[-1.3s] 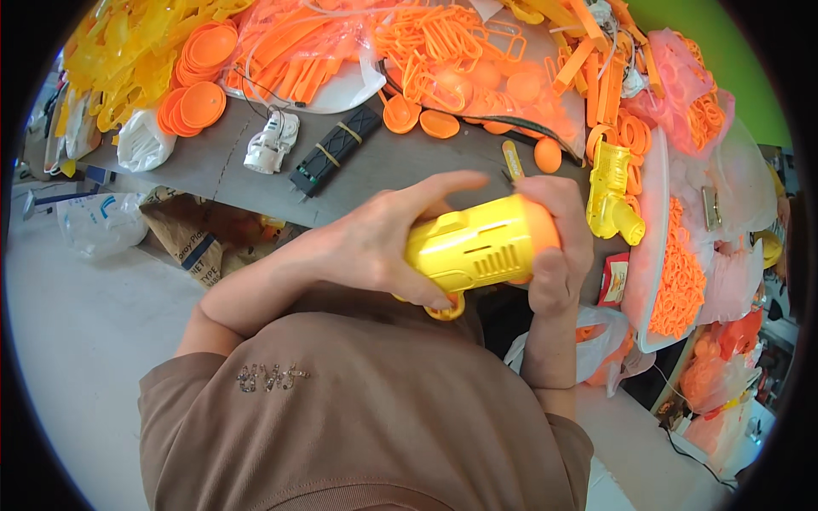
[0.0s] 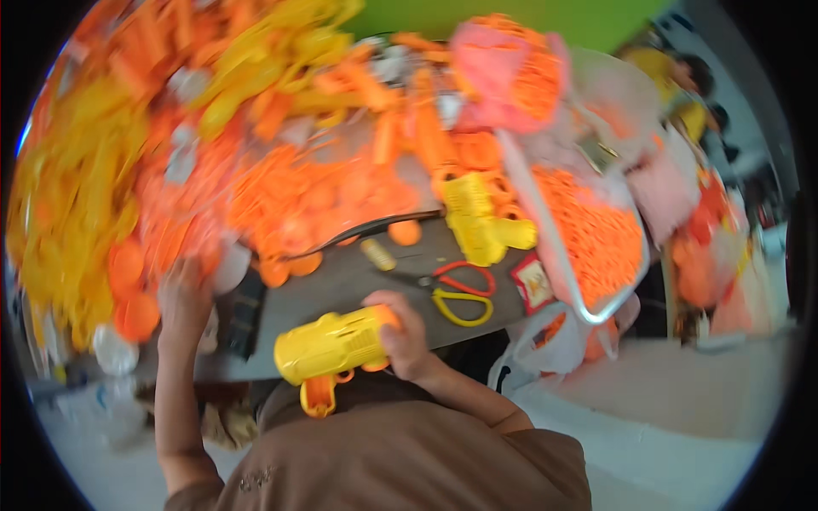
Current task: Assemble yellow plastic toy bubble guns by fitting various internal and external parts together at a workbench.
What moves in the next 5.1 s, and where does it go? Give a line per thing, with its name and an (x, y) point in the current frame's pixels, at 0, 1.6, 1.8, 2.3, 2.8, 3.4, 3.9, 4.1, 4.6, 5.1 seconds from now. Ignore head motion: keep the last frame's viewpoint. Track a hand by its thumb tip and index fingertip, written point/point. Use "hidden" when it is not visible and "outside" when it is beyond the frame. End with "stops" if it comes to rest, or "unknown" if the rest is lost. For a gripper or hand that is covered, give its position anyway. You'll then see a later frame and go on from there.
yellow toy bubble gun: (332, 345) (346, 350) (346, 350) (355, 343) (345, 341) (358, 341) (358, 328) (350, 315) (321, 309) (320, 297)
long orange plastic strip: hidden hidden (175, 268) (313, 322) (321, 314) (338, 323) (335, 304) (334, 283) (300, 277) hidden
left hand: (204, 278)/(198, 265) (198, 270)/(192, 272) (177, 273)/(175, 276) (324, 333)/(327, 320) (321, 330)/(322, 313) (359, 364)/(334, 308) (349, 378)/(312, 283) (349, 374)/(300, 279) (292, 298)/(295, 281) (277, 276)/(304, 281)
right hand: (384, 327)/(370, 301) (406, 329)/(387, 298) (409, 328)/(385, 301) (398, 326)/(382, 289) (372, 325)/(370, 294) (385, 323)/(379, 298) (418, 296)/(398, 278) (427, 277)/(400, 263) (366, 277)/(359, 257) (364, 250)/(359, 241)

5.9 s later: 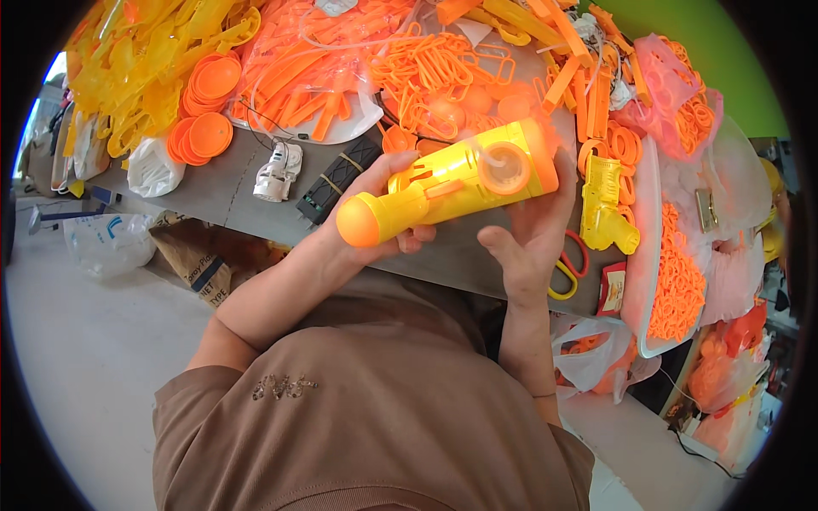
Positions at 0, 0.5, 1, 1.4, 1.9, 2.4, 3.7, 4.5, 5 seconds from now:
yellow toy bubble gun: (454, 181) (456, 205) (446, 194) (479, 205) (463, 239) stops
long orange plastic strip: hidden hidden hidden (487, 177) (469, 212) (476, 202) (470, 196) (473, 194) (480, 197)
large round orange end cap: hidden hidden hidden hidden hidden hidden (219, 136) (220, 196) (191, 183)
left hand: (406, 149)/(447, 176) (409, 164)/(439, 180) (405, 171)/(420, 146) (448, 240)/(437, 124) (436, 257)/(423, 181) (235, 103)/(234, 98) (204, 125)/(193, 125) (206, 201)/(197, 197) (184, 192)/(172, 186)
right hand: (487, 231)/(559, 148) (470, 233)/(532, 162) (471, 271)/(536, 176) (529, 249)/(541, 187) (510, 279)/(526, 220) (521, 258)/(523, 215) (514, 253)/(519, 211) (517, 248)/(519, 209) (523, 265)/(528, 208)

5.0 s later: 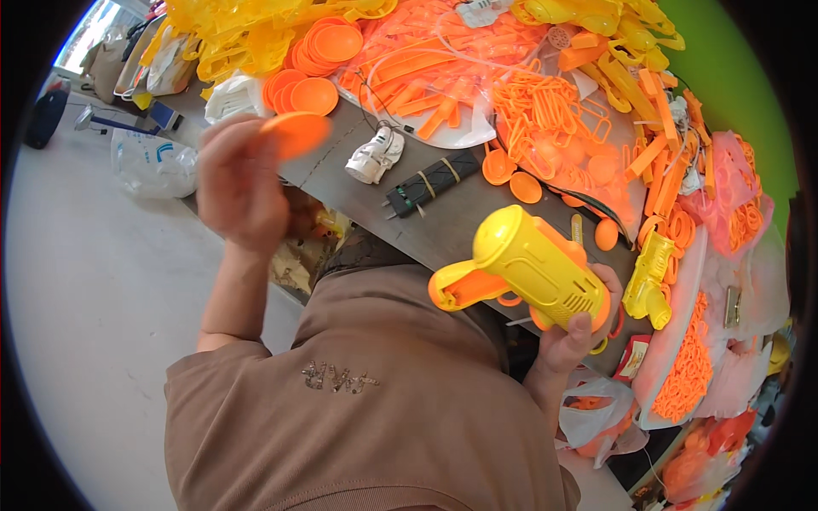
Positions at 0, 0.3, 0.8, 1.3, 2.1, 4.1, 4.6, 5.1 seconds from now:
yellow toy bubble gun: (537, 271) (530, 265) (512, 263) (514, 295) (472, 349) (527, 250) stops
long orange plastic strip: (560, 241) (552, 236) (535, 231) (528, 268) (474, 348) (536, 220) stops
large round orange end cap: (294, 134) (277, 170) (435, 201) (453, 269) (412, 325) (476, 224) stops
orange oval trim ring: hidden hidden hidden hidden hidden (544, 151) (562, 211) (512, 288)
left hand: (282, 140)/(274, 129) (277, 175)/(283, 166) (430, 196)/(451, 162) (476, 311)/(506, 224) (509, 269)/(514, 296) unknown
right hand: (582, 314)/(594, 264) (583, 306)/(591, 257) (565, 321)/(591, 259) (535, 346)/(581, 289) (510, 402)/(523, 367) (541, 165)/(547, 160) (569, 218)/(582, 221) (514, 295)/(524, 295)

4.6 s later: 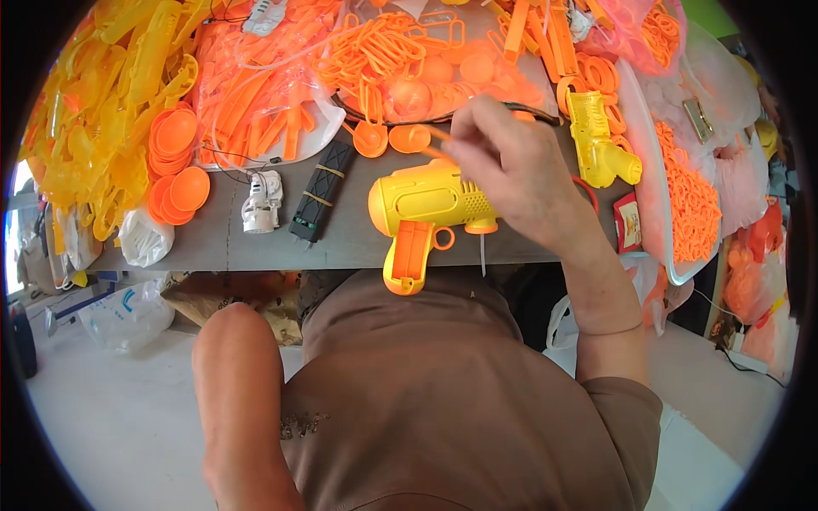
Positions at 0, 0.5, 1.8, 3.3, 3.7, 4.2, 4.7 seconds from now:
yellow toy bubble gun: (427, 202) (427, 202) (420, 196) (427, 188) (428, 187) (415, 188) (421, 182)
long orange plastic strip: (419, 166) (419, 166) hidden (410, 156) (410, 153) (397, 155) (400, 152)
large round orange end cap: (376, 206) (376, 206) (368, 208) (361, 194) (365, 192) (353, 199) (355, 191)
orange oval trim ring: (437, 143) (433, 249) (414, 204) (408, 192) (413, 189) (403, 191) (403, 189)
right hand: (453, 143)/(469, 137) (447, 250)/(457, 244) (429, 224)/(419, 202) (554, 134)/(553, 123) (532, 160)/(533, 149) (484, 136)/(492, 125) (485, 139)/(494, 130)

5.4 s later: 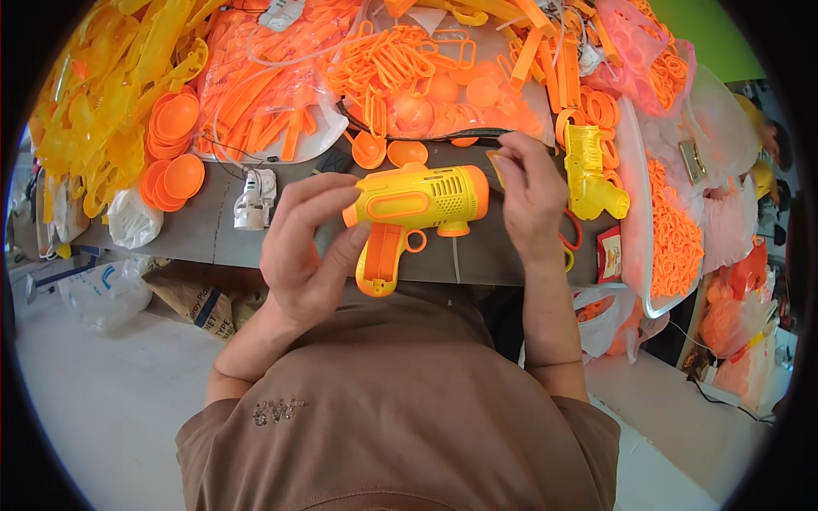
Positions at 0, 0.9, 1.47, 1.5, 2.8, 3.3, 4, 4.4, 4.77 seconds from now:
yellow toy bubble gun: (412, 202) (409, 203) (404, 206) (403, 206) (400, 205) (402, 205) (457, 221) (437, 207) (430, 217)
long orange plastic strip: (396, 169) (397, 170) (397, 170) (396, 170) (395, 170) (396, 171) (419, 171) (434, 171) (434, 172)
large round orange end cap: (349, 211) hidden hidden hidden hidden hidden hidden (488, 200) (487, 201)
yellow oval Bubble label plate: (498, 166) (435, 213) (418, 204) (414, 205) (400, 207) (401, 207) hidden hidden hidden
left hand: (367, 232)/(355, 194) (397, 209)/(389, 174) (371, 235)/(376, 215) (371, 235)/(376, 215) (364, 240)/(381, 211) (364, 242)/(381, 212) (398, 234)/(387, 186) (330, 216)/(317, 177) (412, 241)/(405, 190)
right hand: (496, 160)/(503, 140) (455, 229)/(466, 211) (452, 208)/(450, 181) (447, 210)/(443, 183) (426, 217)/(419, 187) (430, 229)/(421, 193) (421, 245)/(436, 178) (354, 238)/(346, 202) (368, 136)/(395, 118)

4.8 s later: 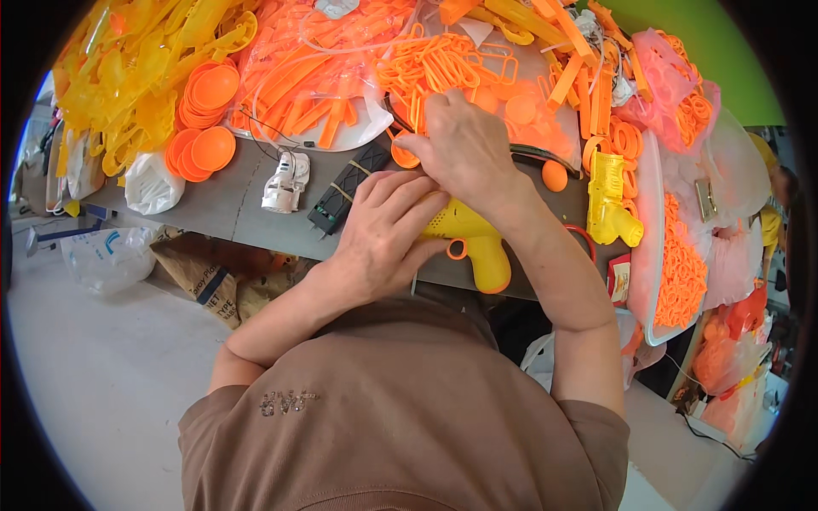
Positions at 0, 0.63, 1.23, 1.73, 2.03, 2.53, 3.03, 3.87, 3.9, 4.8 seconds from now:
orange oval trim ring: hidden (481, 168) (470, 218) stops
small orange dome cap: (553, 175) (553, 175) (553, 175) (553, 175) (553, 175) (553, 175) (547, 183) (535, 195) (532, 195) (519, 211)
small orange dome cap: hidden hidden hidden hidden hidden hidden hidden (547, 172) (543, 172) (513, 174)
orange oval trim ring: hidden hidden hidden hidden hidden hidden hidden (570, 163) (564, 166) (543, 184)
left hand: (440, 243)/(442, 193) (436, 238)/(442, 188) (437, 242)/(453, 202) (426, 242)/(451, 206) (428, 241)/(448, 201) (428, 243)/(444, 201) (554, 168)/(554, 164) (551, 121)/(553, 120) (553, 125)/(554, 122) (449, 207)/(460, 181)
right hand: (409, 135)/(437, 122) (509, 165)/(511, 178) (495, 212)/(499, 209) (552, 196)/(559, 183) (570, 190)/(588, 167) (582, 185)/(601, 153) (586, 187)/(599, 163) (565, 194)/(566, 164) (563, 200)/(562, 169) (536, 199)/(547, 197)

